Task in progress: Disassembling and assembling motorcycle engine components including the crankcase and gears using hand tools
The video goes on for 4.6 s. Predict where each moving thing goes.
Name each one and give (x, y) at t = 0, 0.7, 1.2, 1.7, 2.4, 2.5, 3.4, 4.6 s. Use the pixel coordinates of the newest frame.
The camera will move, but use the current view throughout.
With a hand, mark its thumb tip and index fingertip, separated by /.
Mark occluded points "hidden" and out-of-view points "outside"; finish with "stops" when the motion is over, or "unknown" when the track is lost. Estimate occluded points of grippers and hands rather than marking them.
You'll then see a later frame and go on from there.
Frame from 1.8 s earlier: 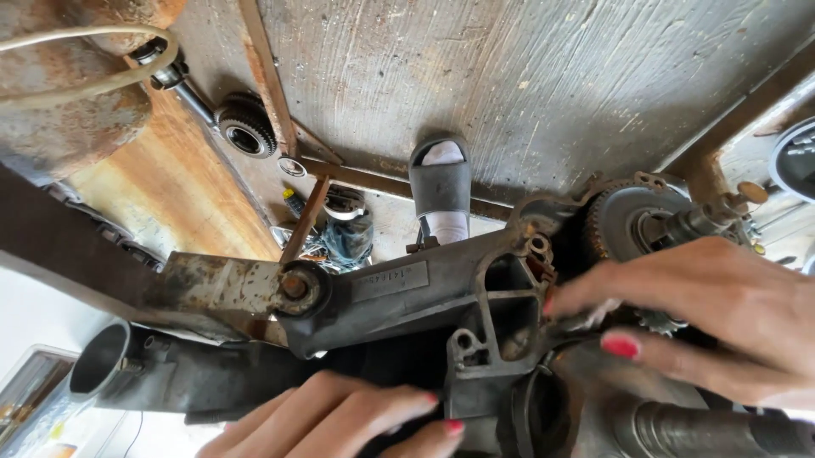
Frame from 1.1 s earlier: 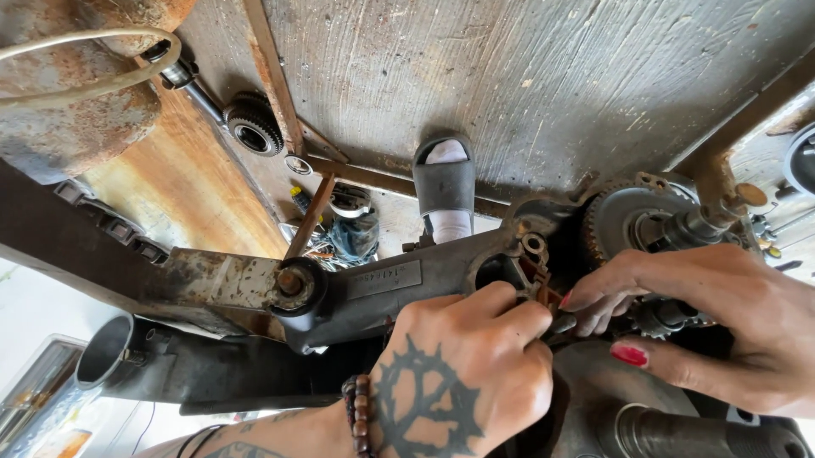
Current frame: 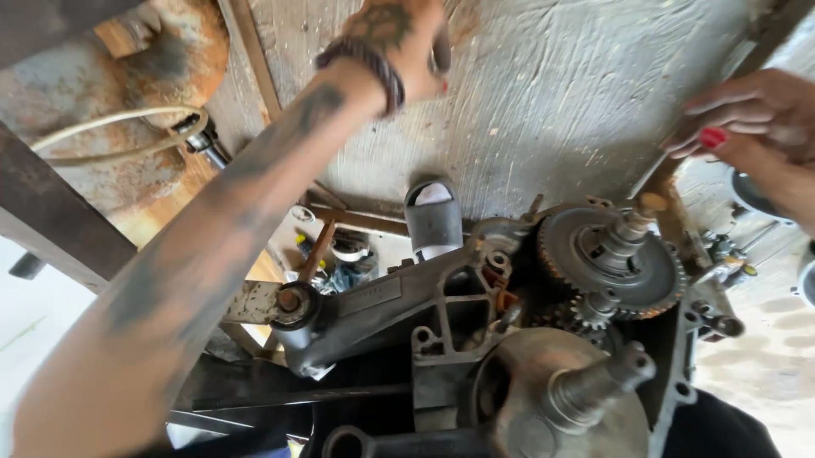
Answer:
thin red tool: hidden hidden hidden (267, 424) (267, 424) (267, 424) outside (769, 349)
small dark metal part: hidden outside (475, 75) hidden hidden hidden hidden hidden
right hand: (685, 136)/(668, 135) (724, 153)/(702, 129) (752, 207)/(735, 176) outside outside outside outside outside

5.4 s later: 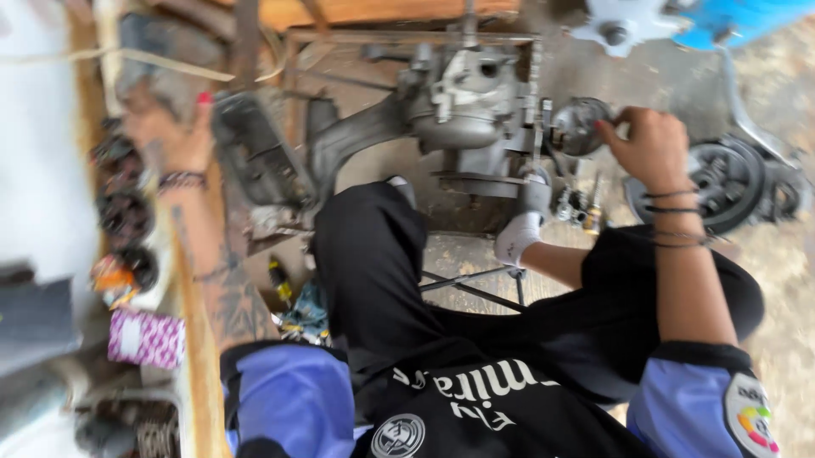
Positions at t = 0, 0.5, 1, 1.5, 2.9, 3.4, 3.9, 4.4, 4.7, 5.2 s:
grey metal carburetor box: (259, 150) (260, 151) (228, 91) (506, 17) (481, 69) (483, 82) (477, 68) (475, 59) (476, 64) (466, 50)
left hand: (217, 97)/(163, 80) (229, 132)/(197, 105) (186, 99)/(113, 89) (453, 44)/(396, 11) (442, 115)/(405, 42) (437, 150)/(396, 63) (427, 119)/(391, 32) (423, 93)/(385, 15) (434, 82)/(391, 15) (420, 74)/(384, 23)
right hand: (599, 125)/(614, 128) (602, 103)/(619, 117) (522, 95)/(527, 97) (573, 44)/(583, 84) (555, 59)/(573, 100) (558, 61)/(579, 97) (552, 59)/(571, 99) (548, 57)/(570, 97) (543, 68)/(569, 103) (579, 52)/(572, 69)

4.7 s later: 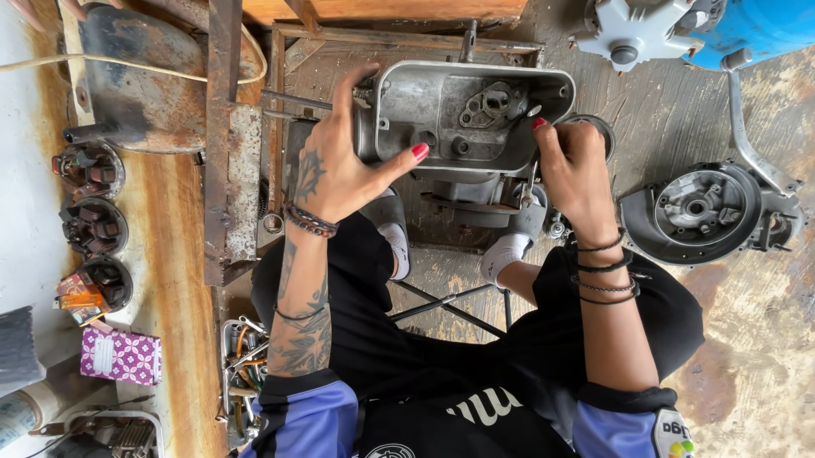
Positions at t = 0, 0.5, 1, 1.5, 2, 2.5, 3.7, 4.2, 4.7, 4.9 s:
grey metal carburetor box: (469, 117) (458, 107) (460, 109) (441, 110) stops
small metal screw: hidden hidden (549, 111) (471, 108) (461, 115) stops
left hand: (421, 149)/(375, 71) (407, 131)/(368, 70) (430, 166)/(360, 52) (430, 169)/(370, 51) (438, 165)/(371, 56) stops
right hand: (541, 122)/(567, 164) (581, 112)/(572, 127) (586, 100)/(575, 88) (484, 117)/(472, 101) (470, 111)/(467, 103) (473, 111)/(467, 102) (471, 110)/(470, 103) (472, 109)/(481, 106) (477, 110)/(478, 105) (478, 116)/(481, 101)

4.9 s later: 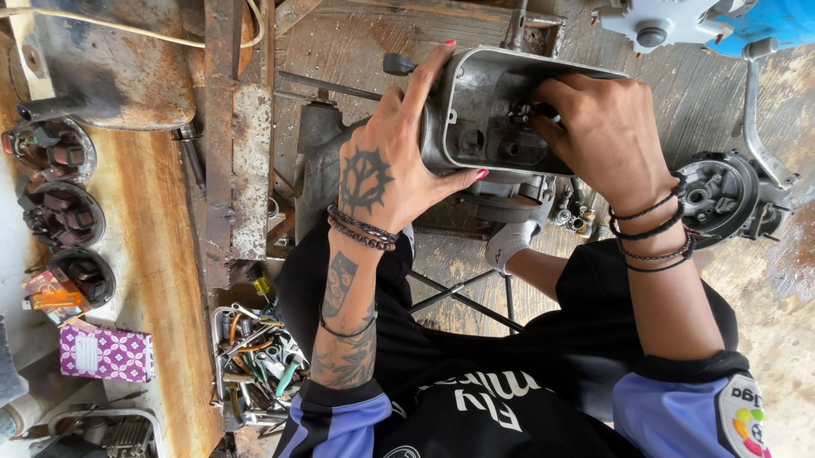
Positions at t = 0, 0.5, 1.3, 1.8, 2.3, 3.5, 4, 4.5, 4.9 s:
grey metal carburetor box: (516, 112) (516, 112) (519, 114) (527, 123) (528, 131) (527, 142) (536, 131) (523, 127) (523, 128)
yellow and black screwdriver: hidden hidden hidden (598, 221) (598, 221) (605, 207) (650, 199) outside (723, 157)
left hand: (491, 169)/(442, 45) (486, 170)/(443, 46) (487, 174)/(442, 47) (486, 177)/(446, 51) (494, 184)/(456, 66) (489, 196)/(454, 75) (488, 184)/(451, 64) (490, 177)/(442, 57) (490, 184)/(446, 59)
right hand: (536, 114)/(543, 98) (533, 109)/(541, 99) (583, 102)/(586, 83) (600, 180)/(602, 158) (627, 196)/(628, 199) (592, 219)/(605, 223) unknown

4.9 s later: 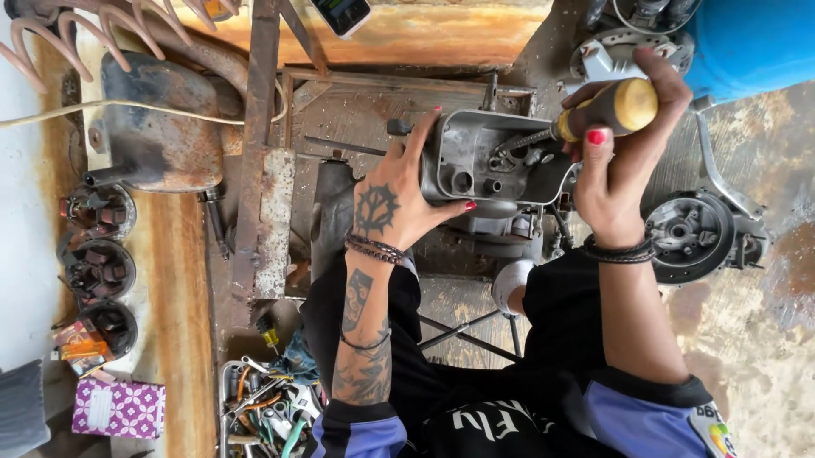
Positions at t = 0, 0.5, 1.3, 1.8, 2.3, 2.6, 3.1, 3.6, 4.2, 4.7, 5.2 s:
yellow and black screwdriver: (588, 118) (602, 126) (601, 124) (600, 120) (598, 132) (602, 137) (602, 137) (618, 141) (626, 143) (639, 133) (646, 147)
right hand: (606, 127)/(650, 64) (605, 144)/(630, 101) (594, 137)/(625, 102) (586, 130)/(627, 94) (574, 139)/(596, 96) (582, 146)/(590, 98) (569, 147)/(578, 105) (576, 146)/(606, 120) (593, 160)/(576, 112) (615, 133)/(605, 110) (593, 150)/(603, 120)

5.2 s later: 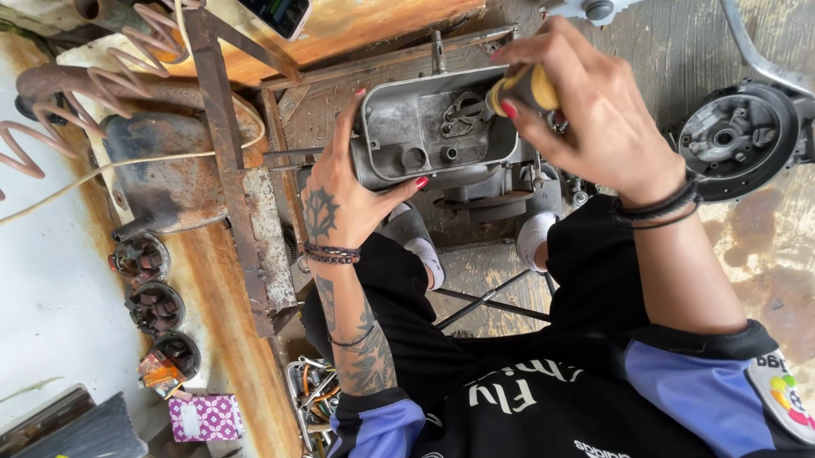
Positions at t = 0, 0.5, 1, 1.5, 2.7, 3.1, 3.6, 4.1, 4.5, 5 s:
yellow and black screwdriver: (512, 93) (518, 93) (507, 106) (523, 109) (510, 104) (488, 103) (532, 84) (520, 90) (491, 92) (524, 70)
right hand: (510, 98)/(510, 62) (502, 100)/(505, 70) (502, 115)/(497, 81) (492, 112)/(500, 98) (488, 95)/(512, 84) (473, 107)/(500, 77) (498, 93)/(541, 63) (537, 110)/(510, 102) (495, 106)/(493, 66) (483, 90)/(533, 23)

